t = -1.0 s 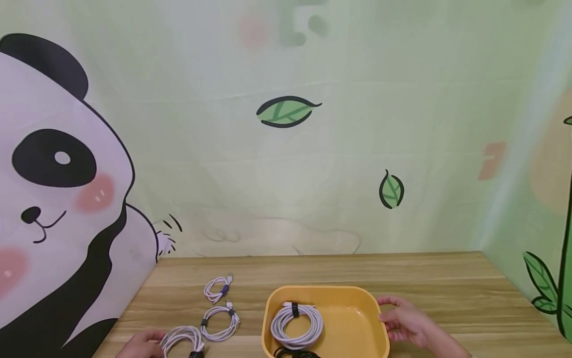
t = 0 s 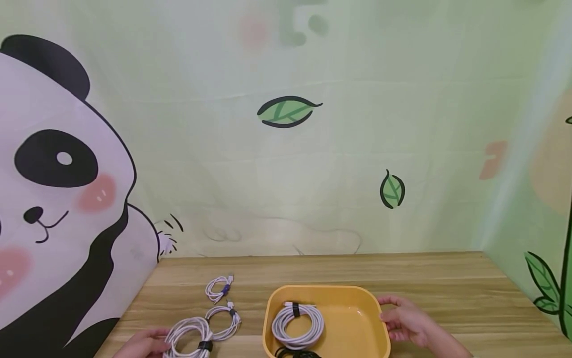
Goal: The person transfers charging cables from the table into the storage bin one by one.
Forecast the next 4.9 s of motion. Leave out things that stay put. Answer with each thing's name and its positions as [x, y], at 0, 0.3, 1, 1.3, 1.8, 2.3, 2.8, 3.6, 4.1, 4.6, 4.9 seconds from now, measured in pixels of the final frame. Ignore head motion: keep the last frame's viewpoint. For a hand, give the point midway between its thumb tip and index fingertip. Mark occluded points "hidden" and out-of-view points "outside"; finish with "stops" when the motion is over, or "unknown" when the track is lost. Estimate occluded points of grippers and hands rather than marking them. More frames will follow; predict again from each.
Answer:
large coiled white cable with black strap: [189, 340] [193, 338] [208, 332] [215, 329] [225, 323] [239, 318] [252, 317] [275, 316] [289, 317] [300, 317] [308, 318]
left hand: [179, 329] [184, 324] [198, 314] [205, 310] [214, 303] [227, 295] [240, 293] [261, 293] [272, 292] [283, 292] [290, 293]

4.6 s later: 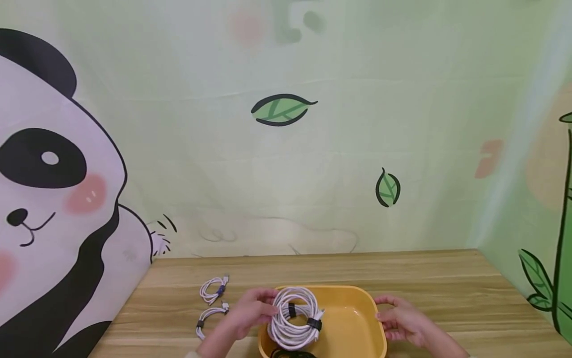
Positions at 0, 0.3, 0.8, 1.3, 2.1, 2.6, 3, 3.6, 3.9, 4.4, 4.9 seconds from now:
large coiled white cable with black strap: [296, 318] [304, 319] [313, 321] [321, 329] [327, 333] stops
left hand: [278, 293] [286, 293] [294, 297] [301, 304] [308, 309] [309, 311] [310, 311] [302, 306] [297, 304] [285, 300] [272, 297]

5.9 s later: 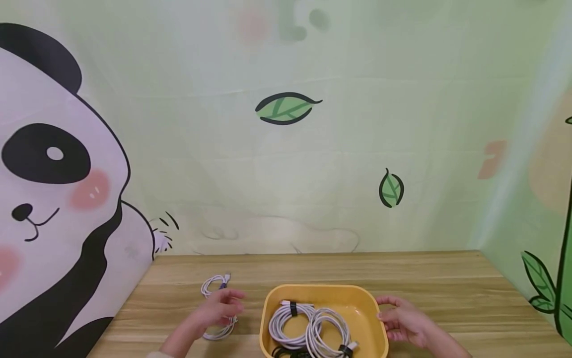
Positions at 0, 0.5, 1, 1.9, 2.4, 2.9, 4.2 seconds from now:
left hand: [244, 293] [233, 290] [224, 291] [210, 296] [208, 300] [208, 304] [210, 306]

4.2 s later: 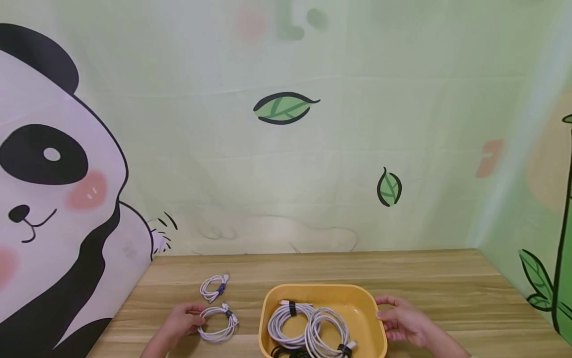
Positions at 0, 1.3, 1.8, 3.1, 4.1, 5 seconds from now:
medium coiled white cable with two straps: [218, 324] [226, 315] [234, 309] [276, 300] [298, 306] [310, 308]
left hand: [209, 306] [217, 296] [226, 289] [262, 282] [281, 289] [292, 293]

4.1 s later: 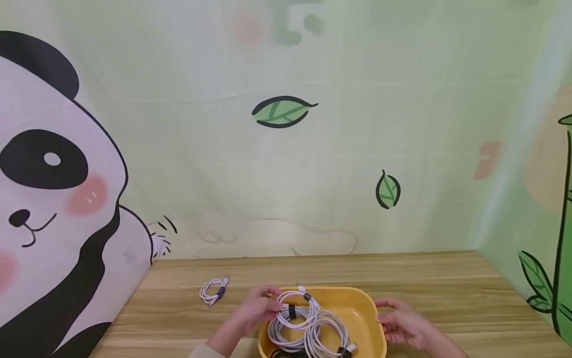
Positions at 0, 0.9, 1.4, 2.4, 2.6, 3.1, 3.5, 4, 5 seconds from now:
medium coiled white cable with two straps: [298, 309] [309, 311] [312, 312] [317, 311] [318, 314] [318, 314] [320, 312] stops
left hand: [281, 292] [291, 296] [294, 300] [300, 299] [299, 298] [299, 297] [301, 296] [301, 294] [290, 284]

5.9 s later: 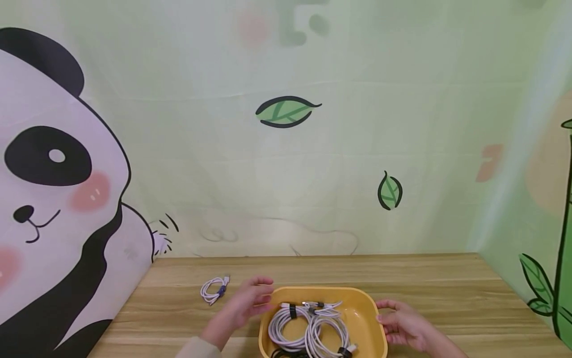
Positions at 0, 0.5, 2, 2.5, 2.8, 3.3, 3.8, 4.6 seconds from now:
left hand: [272, 277] [259, 276] [227, 275] [221, 276] [218, 277] [213, 279] [210, 281] [209, 285]

